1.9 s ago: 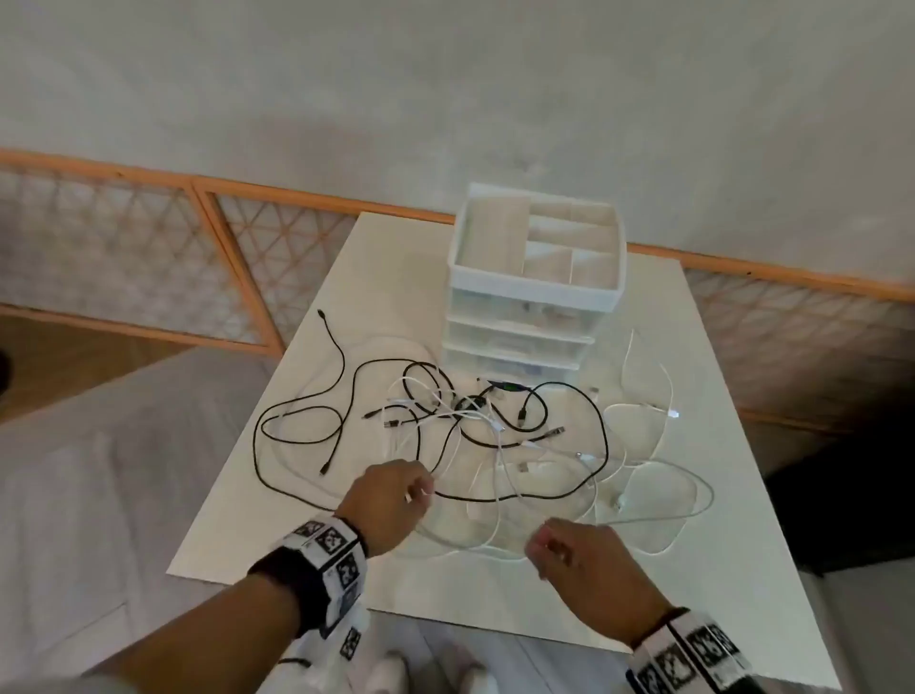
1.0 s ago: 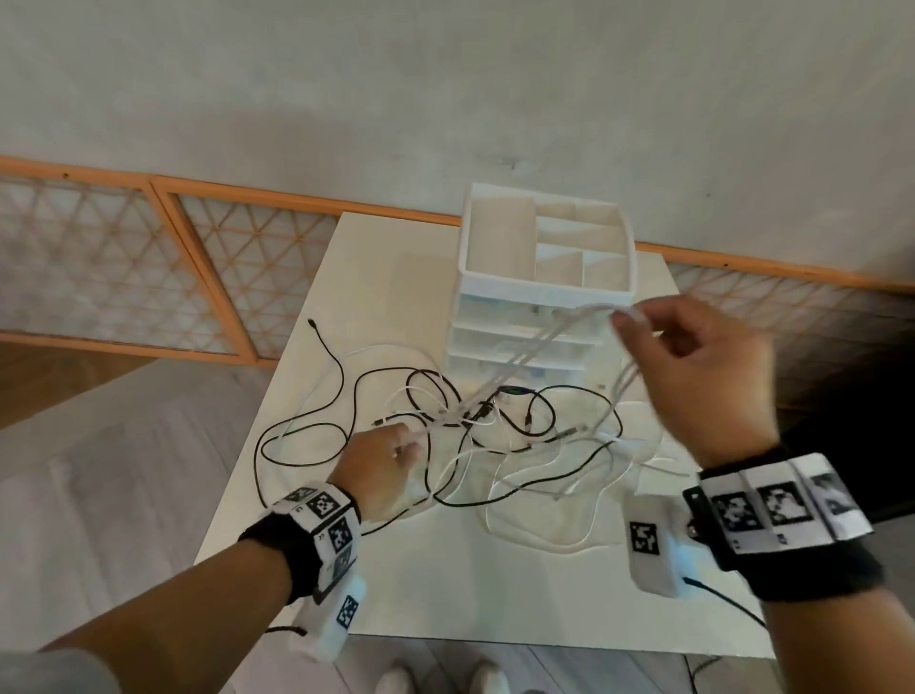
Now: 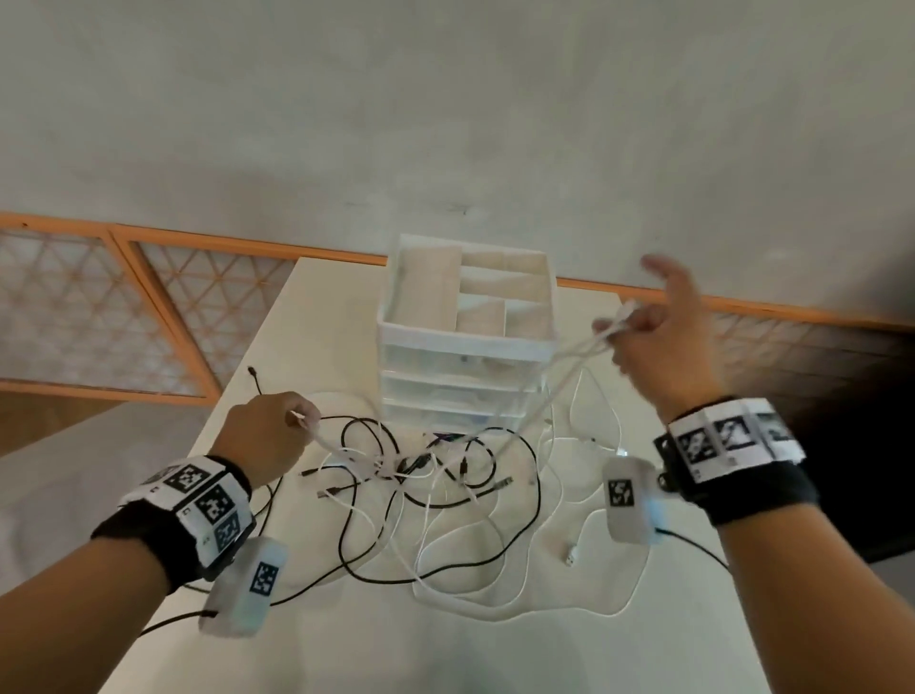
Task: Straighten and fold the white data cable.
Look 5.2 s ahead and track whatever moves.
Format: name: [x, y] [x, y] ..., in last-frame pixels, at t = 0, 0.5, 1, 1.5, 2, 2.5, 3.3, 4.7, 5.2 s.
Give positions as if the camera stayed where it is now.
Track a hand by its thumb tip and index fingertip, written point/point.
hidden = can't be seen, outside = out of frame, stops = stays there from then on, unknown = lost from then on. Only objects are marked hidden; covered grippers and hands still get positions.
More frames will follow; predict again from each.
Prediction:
bunch of white data cables: [479, 436] [496, 422] [516, 417] [538, 338] [475, 343] [505, 342] [417, 519] [415, 420] [435, 344]
left hand: [296, 429]/[317, 430] [353, 370]/[369, 314] [486, 370]/[471, 291] [371, 379]/[389, 396] [364, 266]/[362, 297] [348, 408]/[338, 461] [335, 490]/[324, 528] [368, 367]/[392, 385] [290, 191]/[323, 209]
right hand: [602, 319]/[634, 265] [561, 313]/[541, 312] [556, 309]/[556, 296] [622, 331]/[604, 327] [584, 483]/[584, 458] [743, 229]/[777, 201] [472, 458]/[501, 442] [413, 426]/[431, 402] [489, 489]/[492, 511]

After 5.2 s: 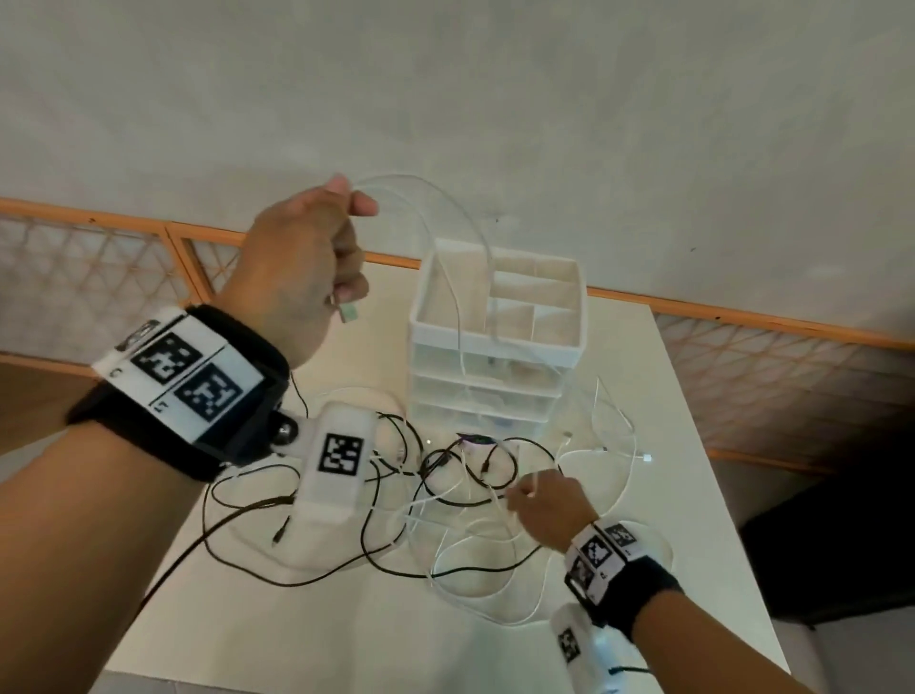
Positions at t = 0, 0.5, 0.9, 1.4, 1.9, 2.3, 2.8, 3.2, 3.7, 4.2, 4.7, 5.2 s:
bunch of white data cables: [465, 343] [523, 345] [521, 339] [543, 399] [548, 438] [519, 430] [517, 359] [500, 364] [473, 337] [458, 366] [464, 351] [487, 367]
left hand: [340, 193]/[369, 211] [402, 399]/[412, 421] [375, 399]/[391, 405] [504, 353]/[509, 381] [446, 449]/[457, 474] [441, 413]/[440, 442] [461, 320]/[472, 335] [467, 342]/[470, 367] [429, 299]/[426, 328] [405, 287]/[415, 305] [366, 257]/[384, 260] [377, 315]/[389, 334]
right hand: [510, 489]/[511, 511] [700, 202]/[679, 244] [646, 261]/[665, 274] [544, 426]/[533, 369] [617, 373]/[629, 335] [568, 501]/[574, 505] [523, 378]/[518, 360] [523, 371]/[519, 364] [586, 280]/[582, 293] [561, 325]/[556, 370] [622, 358]/[623, 400] [681, 275]/[661, 290]

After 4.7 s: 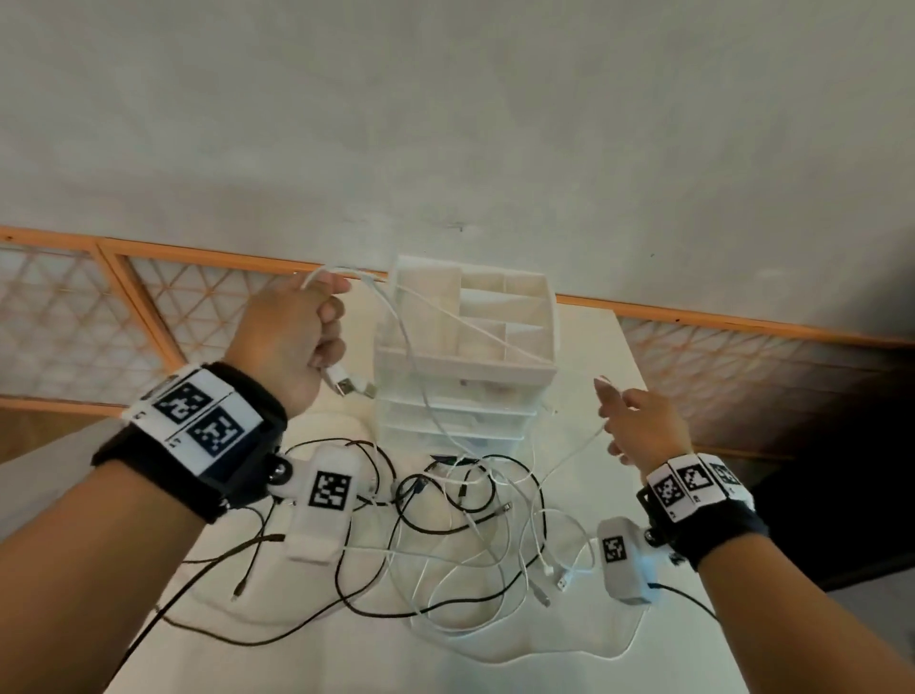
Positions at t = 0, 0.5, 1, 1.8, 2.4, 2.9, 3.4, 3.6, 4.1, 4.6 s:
bunch of white data cables: [436, 379] [461, 397] [539, 445] [491, 388] [519, 347] [466, 405] [491, 403] [493, 404] [487, 430] [461, 356]
left hand: [325, 286]/[344, 289] [340, 345]/[354, 366] [508, 390]/[509, 388] [432, 323]/[436, 341] [436, 314]/[443, 325] [375, 383]/[374, 419] [410, 364]/[416, 372] [413, 369]/[419, 376] [462, 385]/[470, 400] [365, 283]/[375, 299]
right hand: [597, 376]/[599, 418] [654, 296]/[634, 310] [657, 231]/[591, 260] [615, 384]/[614, 321] [577, 399]/[590, 422] [565, 444]/[589, 382] [544, 493]/[543, 500] [528, 522]/[530, 510] [476, 449]/[468, 457] [574, 443]/[586, 472]

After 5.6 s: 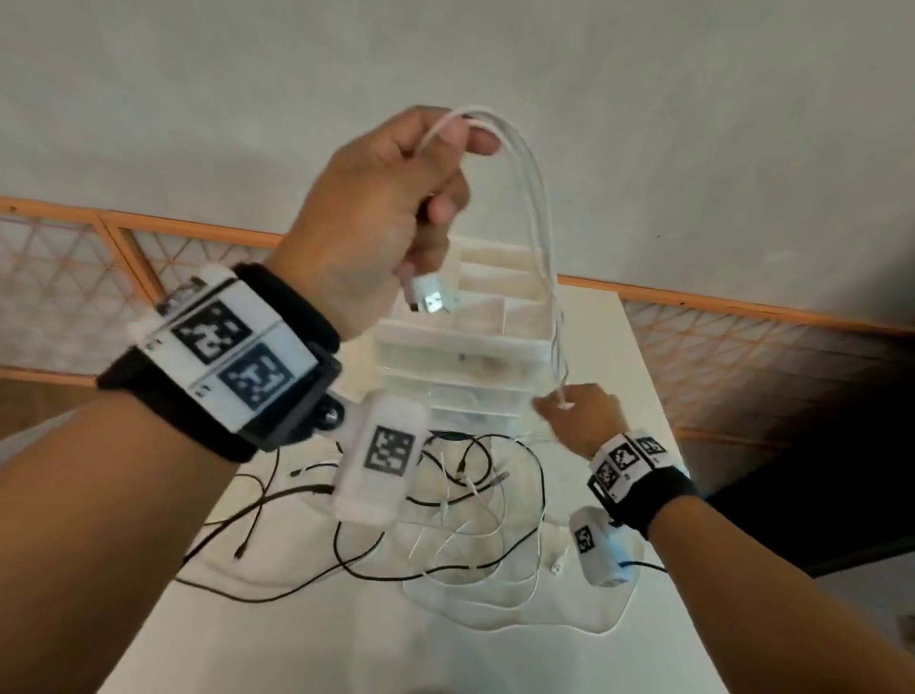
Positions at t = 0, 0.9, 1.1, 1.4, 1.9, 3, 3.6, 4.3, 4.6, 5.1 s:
bunch of white data cables: [543, 229] [472, 381] [478, 374] [500, 388] [438, 348] [486, 364] [544, 360] [486, 427] [486, 439] [465, 420]
left hand: [454, 130]/[485, 158] [402, 369]/[405, 382] [437, 349]/[452, 361] [435, 372]/[446, 394] [334, 281]/[339, 286] [461, 307]/[454, 345] [402, 340]/[406, 375] [427, 393]/[411, 414] [434, 398]/[426, 423] [448, 370]/[435, 410]
right hand: [533, 392]/[544, 406] [497, 455]/[495, 459] [490, 346]/[489, 346] [589, 224]/[588, 223] [611, 378]/[616, 395] [546, 421]/[560, 326] [656, 280]/[649, 289] [581, 552]/[570, 549] [533, 534]/[521, 534] [470, 425]/[477, 410]

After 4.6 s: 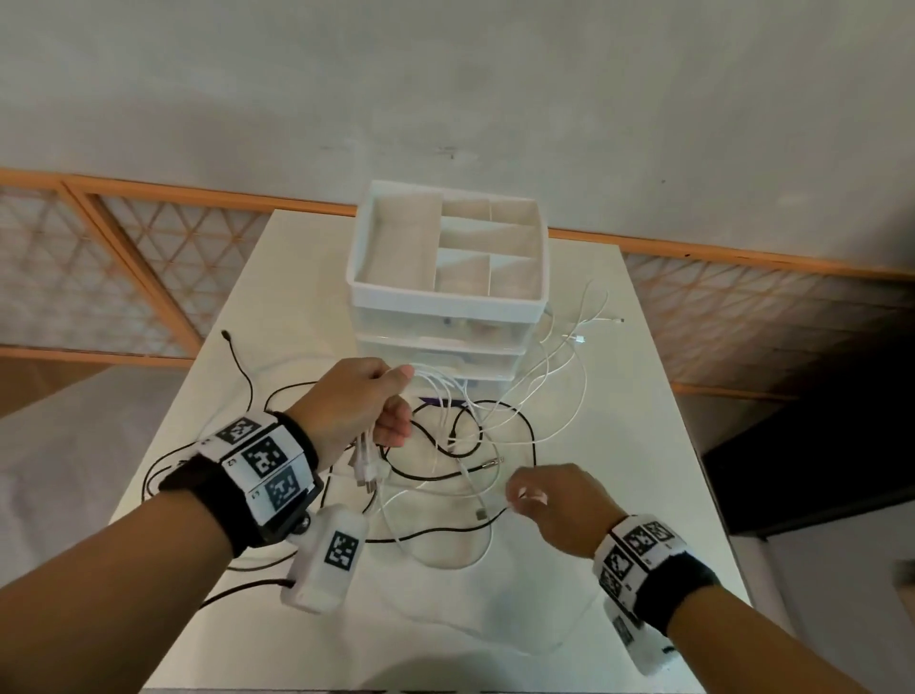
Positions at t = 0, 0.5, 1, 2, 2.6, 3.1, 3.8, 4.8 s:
bunch of white data cables: [472, 408] [444, 390] [453, 370] [445, 375] [493, 349] [476, 410] [410, 383] [467, 386]
left hand: [413, 367]/[404, 394] [424, 337]/[411, 380] [378, 297]/[359, 335] [383, 318]/[385, 345] [379, 381]/[368, 419] [381, 378]/[360, 418] [373, 371]/[360, 399] [386, 374]/[389, 397]
right hand: [523, 501]/[511, 502] [450, 395]/[456, 379] [601, 255]/[583, 299] [536, 359]/[538, 285] [566, 301]/[580, 309] [489, 471]/[491, 478] [516, 244]/[512, 223] [671, 152]/[656, 180]

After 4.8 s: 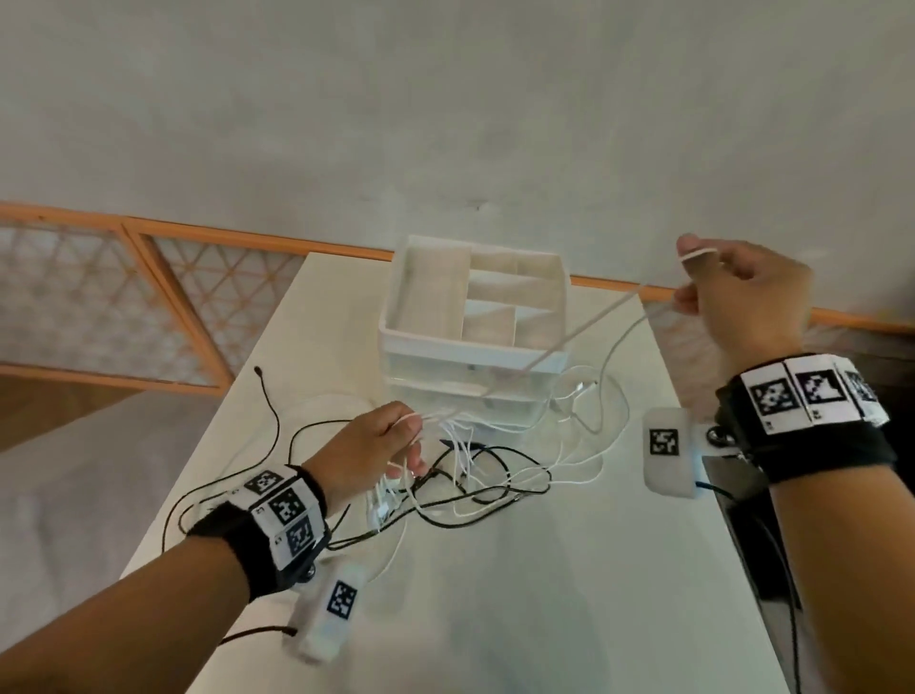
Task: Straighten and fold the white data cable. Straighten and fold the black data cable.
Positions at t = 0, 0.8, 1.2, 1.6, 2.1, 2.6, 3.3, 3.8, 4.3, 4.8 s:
bunch of white data cables: [493, 436] [475, 366] [477, 389] [478, 395] [505, 380] [484, 451] [461, 427] [462, 449] [493, 414] [457, 393]
black data cable: [493, 504] [493, 504] [493, 504] [493, 504] [493, 504] [493, 504] [518, 651] [559, 581] [559, 480] [584, 474]
left hand: [414, 421]/[416, 443] [419, 337]/[435, 357] [439, 367]/[448, 396] [433, 366]/[443, 392] [419, 400]/[409, 433] [400, 407]/[357, 432] [392, 381]/[402, 393] [375, 408]/[383, 412] [463, 386]/[473, 397] [406, 341]/[403, 360]
right hand: [693, 225]/[679, 247] [588, 400]/[585, 363] [507, 342]/[504, 355] [493, 387]/[498, 344] [601, 360]/[596, 344] [520, 570]/[497, 548] [528, 542]/[549, 530] [597, 444]/[588, 431] [551, 326]/[533, 304] [609, 418]/[614, 432]

